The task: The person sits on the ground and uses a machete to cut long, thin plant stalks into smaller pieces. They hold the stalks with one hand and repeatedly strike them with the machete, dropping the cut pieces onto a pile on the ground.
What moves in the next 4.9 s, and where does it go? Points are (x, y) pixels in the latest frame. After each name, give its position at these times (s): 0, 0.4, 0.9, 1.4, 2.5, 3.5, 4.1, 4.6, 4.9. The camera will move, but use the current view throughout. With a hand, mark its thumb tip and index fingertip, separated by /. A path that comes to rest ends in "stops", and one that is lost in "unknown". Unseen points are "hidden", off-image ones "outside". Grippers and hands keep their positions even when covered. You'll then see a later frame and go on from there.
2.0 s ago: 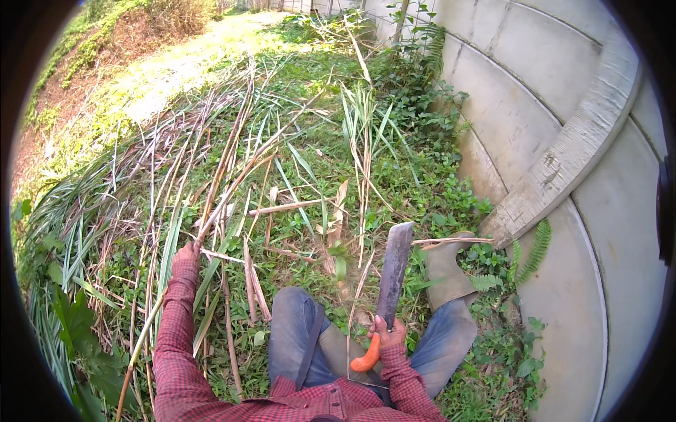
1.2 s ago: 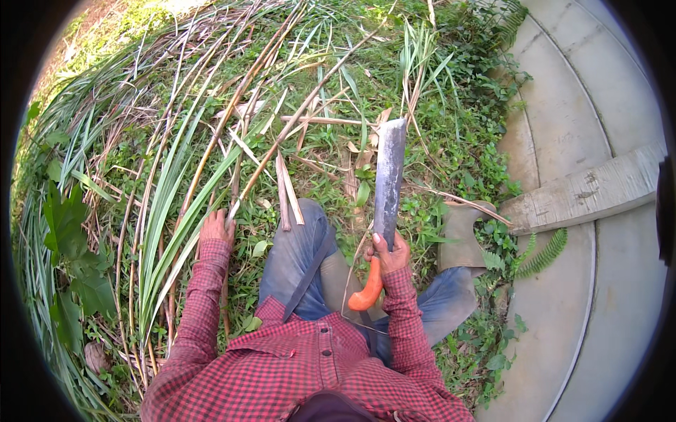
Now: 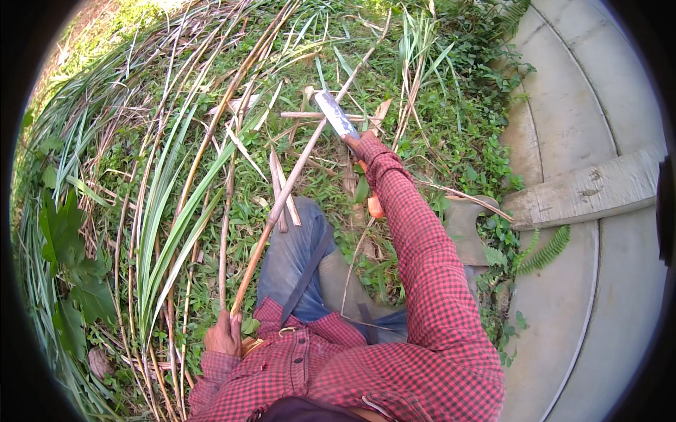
machete with orange handle: (349, 137) (334, 158) (323, 173) (347, 144) (370, 212) (359, 158) (350, 188) (359, 168) (345, 145)
long thin cane stalk: (284, 196) (280, 192) (288, 174) (281, 186) (297, 177) (295, 207) (300, 213) (295, 199) (286, 199)
left hand: (238, 317)/(231, 318) (236, 301)/(231, 305) (238, 275)/(242, 297) (236, 288)/(243, 315) (280, 206)/(272, 199) (234, 316)/(232, 324) (242, 300)/(252, 316) (247, 301)/(247, 312) (238, 309)/(236, 313)
right hand: (341, 140)/(356, 145) (326, 168)/(338, 167) (312, 185)/(323, 182) (335, 153)/(350, 153) (369, 222)/(367, 229) (356, 161)/(368, 160) (341, 206)/(355, 202) (354, 176)/(371, 171) (341, 155)/(358, 149)

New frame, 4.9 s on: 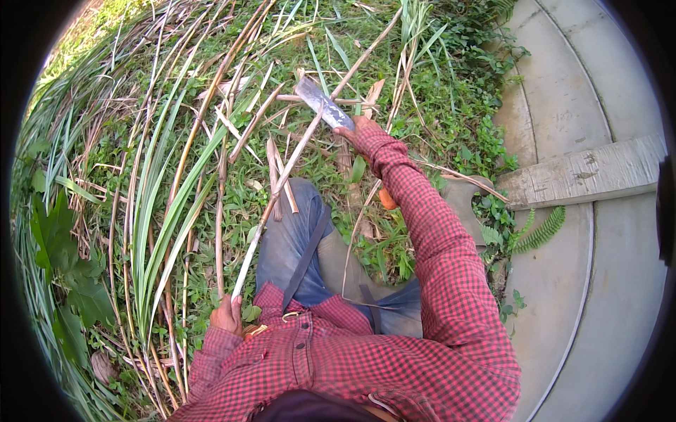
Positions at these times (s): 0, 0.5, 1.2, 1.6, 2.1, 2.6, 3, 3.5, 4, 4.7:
machete with orange handle: (340, 123) (346, 122) (299, 195) (346, 111) (336, 145) (327, 176) (352, 142) (327, 183) (363, 174) (349, 172)
long thin cane stalk: (282, 180) (265, 172) (265, 186) (269, 181) (282, 185) (282, 179) (279, 187) (285, 172) (249, 214) (239, 215)
left hand: (238, 297)/(236, 300) (230, 293)/(224, 295) (231, 295)/(223, 296) (227, 294)/(218, 295) (230, 292)/(222, 295) (229, 292)/(221, 299) (232, 283)/(224, 288) (233, 274)/(225, 275) (211, 336)/(209, 337) (185, 388)/(177, 380)
right hand: (336, 134)/(353, 127) (338, 129)/(355, 126) (309, 202)/(319, 187) (341, 120)/(355, 119) (335, 157)/(350, 148) (334, 185)/(343, 172) (345, 155)/(355, 152) (326, 191)/(335, 190) (362, 180)/(364, 183) (349, 180)/(353, 180)

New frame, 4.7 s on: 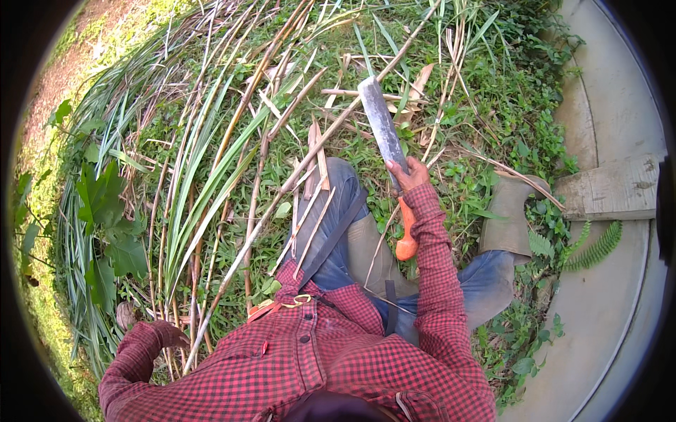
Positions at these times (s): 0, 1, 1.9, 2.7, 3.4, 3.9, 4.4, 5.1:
machete with orange handle: (392, 156) (391, 127) (318, 197) (366, 176) (351, 197) (350, 187) (355, 183) (398, 142)
long thin cane stalk: (283, 191) (288, 191) (289, 181) (330, 180) (325, 200) (321, 185) (322, 191) (324, 176)
left hand: (192, 342)/(188, 334) (251, 241)/(250, 254) (259, 216)/(258, 234) (320, 203)/(317, 207) (314, 217)/(323, 227) (313, 207)/(316, 213) (307, 218)/(301, 208) (307, 206)/(301, 196)
right hand: (390, 164)/(396, 166) (383, 133)/(394, 134) (324, 208)/(342, 194) (365, 184)/(385, 178) (356, 206)/(374, 194) (351, 196)/(369, 187) (358, 186)/(375, 178) (384, 148)/(399, 150)

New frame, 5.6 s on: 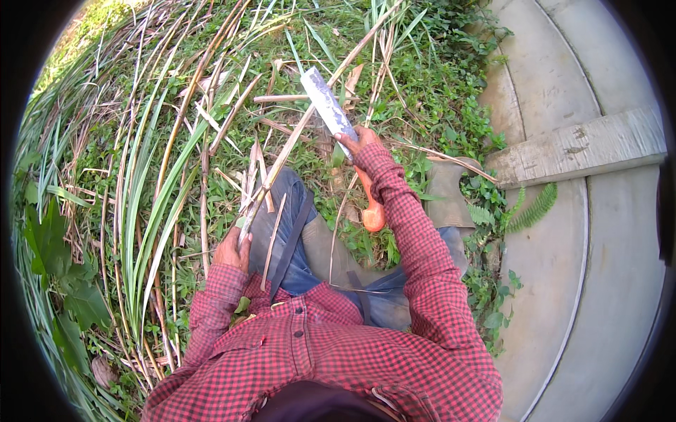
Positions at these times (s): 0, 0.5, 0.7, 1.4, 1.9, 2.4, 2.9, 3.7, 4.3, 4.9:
machete with orange handle: (344, 135) (282, 209) (308, 166) (355, 121) (314, 185) (295, 193) (298, 195) (307, 198) (373, 163) (297, 199)
long thin cane stalk: (266, 187) (271, 187) (274, 189) (280, 185) (272, 193) (267, 199) (268, 201) (263, 199) (273, 193) (269, 221)
left hand: (249, 236)/(240, 232) (248, 252)/(239, 247) (250, 254)/(244, 251) (239, 274)/(239, 294) (232, 287)/(231, 294) (236, 279)/(232, 286) (235, 289)/(229, 290) (237, 248)/(226, 238) (262, 224)/(266, 238) (260, 252)/(252, 257)
right hand: (337, 138)/(352, 134) (292, 212)/(304, 198) (310, 178)/(322, 165) (350, 124)/(363, 124) (316, 188)/(327, 178) (297, 201)/(309, 187) (304, 199)/(313, 184) (306, 206)/(316, 200) (368, 166)/(375, 170) (299, 211)/(317, 191)

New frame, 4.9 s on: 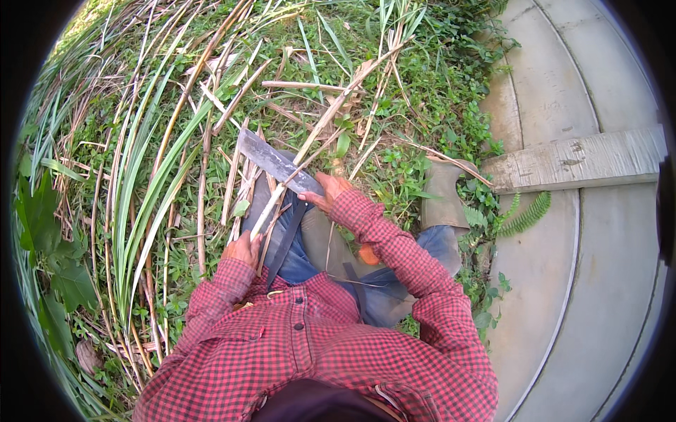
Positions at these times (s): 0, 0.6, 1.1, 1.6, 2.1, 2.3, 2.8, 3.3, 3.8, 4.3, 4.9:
machete with orange handle: (301, 185) (307, 183) (315, 168) (294, 189) (302, 195) (358, 162) (350, 159) (296, 187) (327, 154) (308, 177) (287, 204)
long thin cane stalk: (270, 205) (269, 207) (267, 192) (262, 193) (260, 185) (232, 157) (271, 188) (264, 194) (267, 190) (270, 186) (265, 191)
left hand: (259, 236)/(250, 240) (262, 230)/(253, 233) (254, 223)/(251, 241) (245, 218)/(245, 239) (240, 225)/(237, 241) (212, 219)/(203, 219) (251, 230)/(249, 243) (249, 231)/(249, 243) (249, 232)/(247, 245) (252, 233)/(250, 245) (249, 227)/(248, 241)
right hand: (303, 197)/(321, 179) (304, 190)/(319, 184) (315, 178)/(328, 176) (299, 199)/(310, 190) (311, 205)/(318, 195) (349, 169)/(352, 169) (344, 159)/(351, 161) (303, 191)/(314, 181) (324, 161)/(337, 154) (309, 185)/(321, 178) (291, 207)/(301, 193)

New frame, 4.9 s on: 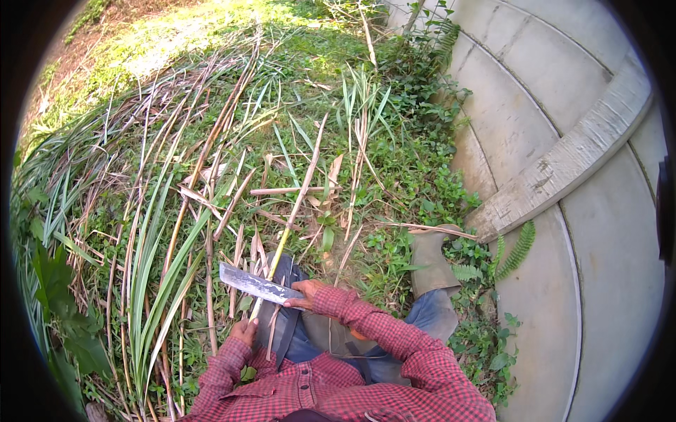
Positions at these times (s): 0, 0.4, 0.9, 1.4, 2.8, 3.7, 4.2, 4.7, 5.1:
machete with orange handle: (285, 296) (290, 273) (292, 272) (288, 275) (328, 275) (330, 278) (330, 276) (311, 233) (295, 252)
long thin cane stalk: (265, 287) (263, 280) (263, 287) (255, 290) (245, 276) (243, 281) stops
left hand: (255, 320)/(256, 331) (252, 318)/(252, 329) (252, 322)/(251, 336) (241, 325)/(241, 344) (241, 289)/(237, 288) (237, 280)/(245, 291) (237, 288)/(243, 295) (243, 302)/(244, 316) (241, 305)/(242, 321)
right hand: (289, 299)/(296, 286) (292, 281)/(301, 271) (295, 273)/(303, 265) (294, 276)/(302, 268) (325, 280)/(330, 277) (327, 283)/(332, 279) (327, 281)/(331, 279) (308, 240)/(320, 230) (297, 257)/(307, 244)

